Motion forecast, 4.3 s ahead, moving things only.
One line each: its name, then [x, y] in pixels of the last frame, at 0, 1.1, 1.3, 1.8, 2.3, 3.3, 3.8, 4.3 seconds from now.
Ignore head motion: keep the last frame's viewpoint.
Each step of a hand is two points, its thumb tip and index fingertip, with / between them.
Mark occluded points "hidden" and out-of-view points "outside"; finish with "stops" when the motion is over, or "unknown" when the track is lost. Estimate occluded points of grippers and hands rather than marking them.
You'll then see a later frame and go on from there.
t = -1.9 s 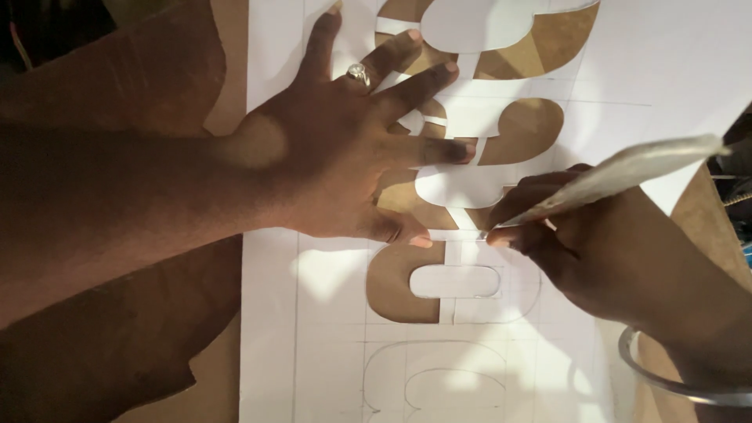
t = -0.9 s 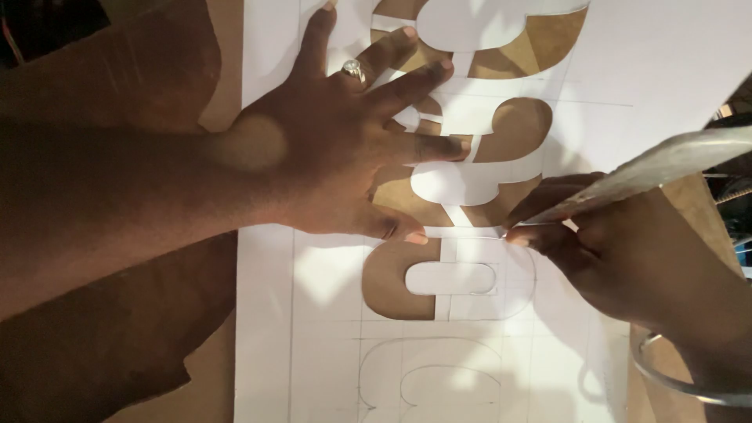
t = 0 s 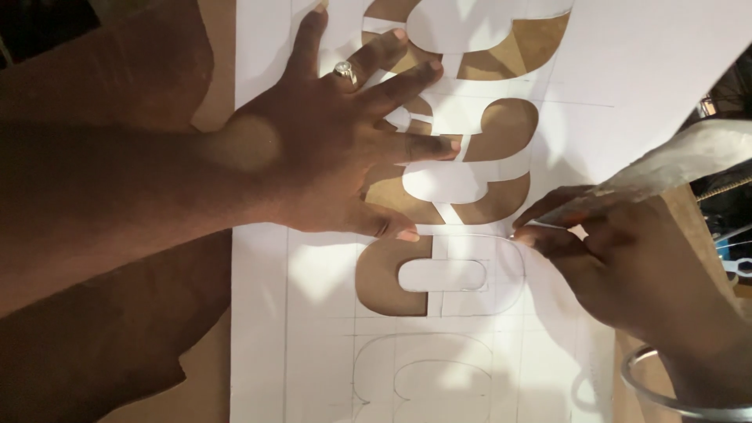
long metal cutting blade: [640, 179] [664, 202] [665, 210] [682, 230] [682, 250] [687, 305] [679, 332] [667, 345]
right hand: [529, 237]/[531, 235] [544, 244]/[565, 277] [550, 250]/[569, 283] [550, 259]/[549, 266] [551, 264]/[553, 294] [545, 292]/[542, 330] [544, 300]/[534, 322] [541, 304]/[528, 325]

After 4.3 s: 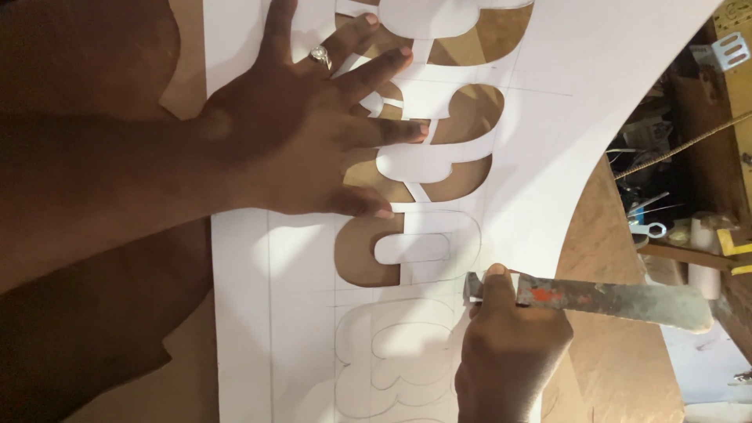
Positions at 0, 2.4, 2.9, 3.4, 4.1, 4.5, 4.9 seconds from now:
long metal cutting blade: [590, 297] hidden [632, 373] [622, 330] [621, 317] [612, 321] [607, 328]
large white paper stencil sheet: [415, 163] [435, 187] [455, 184] stops
left hand: [389, 216]/[421, 124] [431, 292]/[474, 272] [451, 313]/[489, 271] [453, 314]/[493, 259] [456, 305]/[492, 253] [453, 310]/[491, 253] [451, 311]/[489, 255]
right hand: [494, 270]/[483, 288] outside [551, 329]/[537, 324] [529, 289]/[520, 285] [528, 286]/[515, 286] [519, 288]/[508, 289] [512, 292]/[500, 296]

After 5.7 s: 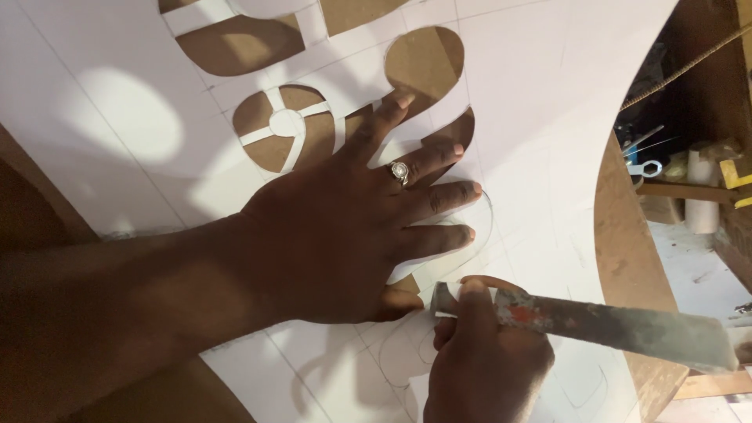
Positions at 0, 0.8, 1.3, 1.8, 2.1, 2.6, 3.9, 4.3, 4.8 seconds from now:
long metal cutting blade: [585, 322] [610, 329] [631, 300] [603, 265] [593, 221] [574, 224] [595, 300] [593, 300] [582, 305]
left hand: [424, 314]/[462, 237] [419, 285]/[450, 215] [417, 273]/[430, 218] [416, 289]/[437, 233] [414, 291]/[437, 241] [413, 291]/[442, 246] [415, 272]/[431, 228] [418, 258]/[425, 229] [423, 251]/[422, 228]
right hand: [476, 283]/[461, 291] [505, 276]/[494, 271] [520, 257]/[508, 252] [499, 255]/[488, 258] [475, 233]/[472, 279] [453, 259]/[467, 283] [485, 256]/[470, 256] [478, 263]/[462, 261] [468, 264]/[452, 271]

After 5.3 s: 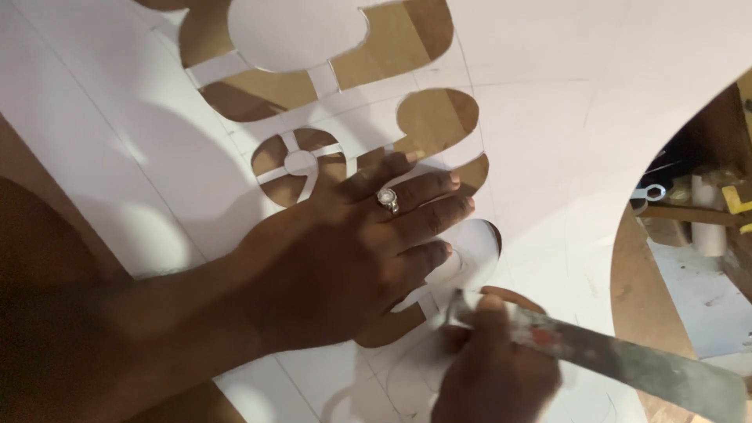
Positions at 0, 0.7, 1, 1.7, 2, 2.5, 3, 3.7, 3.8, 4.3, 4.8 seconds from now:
long metal cutting blade: [605, 354] [610, 328] [607, 315] [620, 331] [618, 326] [586, 265] [591, 248] [596, 262] [606, 260] [609, 244] [618, 269]
left hand: [417, 293]/[432, 253] [417, 294]/[431, 248] [418, 294]/[432, 247] [417, 295]/[426, 249] [416, 297]/[425, 250] [415, 313]/[436, 272] [414, 319]/[447, 270] [413, 303]/[453, 245] [415, 307]/[457, 235] [423, 319]/[458, 233] [426, 313]/[460, 222]
right hand: [495, 300]/[480, 300] [496, 280]/[486, 272] [493, 275]/[484, 271] [507, 292]/[495, 288] [507, 295]/[496, 291] [475, 272]/[473, 306] [494, 269]/[491, 297] [504, 267]/[493, 260] [500, 264]/[490, 256] [498, 242]/[484, 250] [497, 265]/[489, 269]

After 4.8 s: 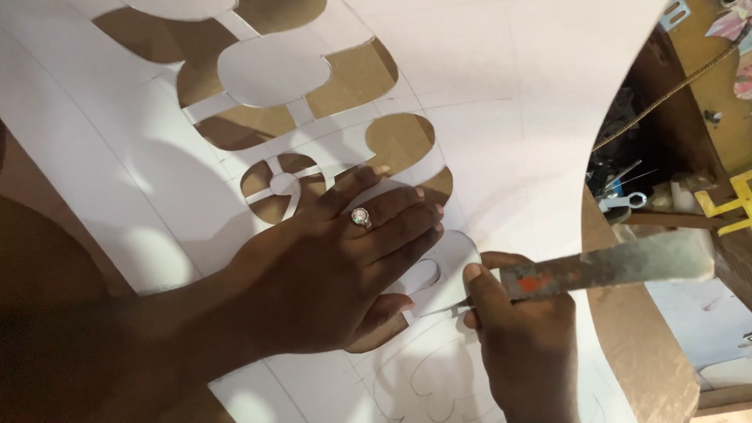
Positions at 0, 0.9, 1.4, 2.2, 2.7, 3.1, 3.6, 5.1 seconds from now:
long metal cutting blade: [582, 270] [591, 281] [599, 342] [603, 369] [608, 358] [554, 368] [533, 334] [535, 325]
U-shaped white paper cutout: [456, 263] [460, 267] [459, 279] [464, 256] hidden hidden hidden hidden
left hand: [404, 317]/[430, 231] [397, 299]/[422, 222] [401, 288]/[405, 254] [421, 267]/[409, 239] [346, 421]/[337, 372] [354, 321]/[390, 268] [347, 327]/[374, 265] [353, 327]/[377, 270]
right hand: [472, 271]/[467, 276] [472, 280]/[474, 271] [480, 290]/[485, 282] [514, 305]/[518, 298] [530, 301]/[538, 292] [483, 305]/[471, 297] [444, 277]/[435, 283] [439, 275]/[429, 282]

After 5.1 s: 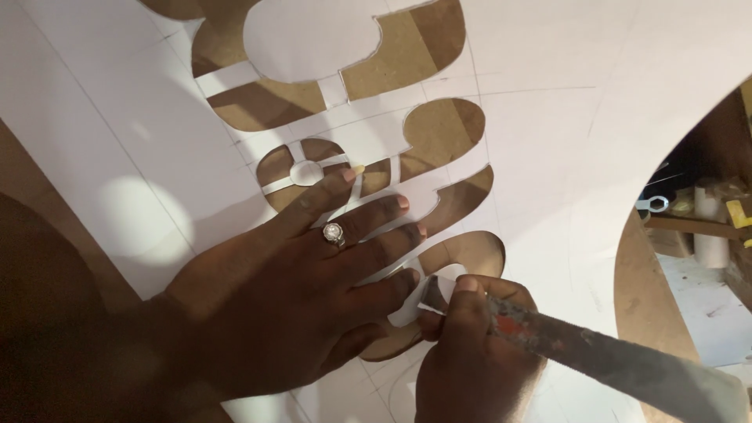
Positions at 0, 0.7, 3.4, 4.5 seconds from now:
long metal cutting blade: [582, 349] [553, 388] outside outside
left hand: [381, 344]/[410, 279] [380, 346]/[416, 275] outside/[435, 348] outside/[449, 353]
right hand: [472, 285]/[459, 291] [488, 309]/[480, 310] [449, 417]/outside [452, 408]/outside

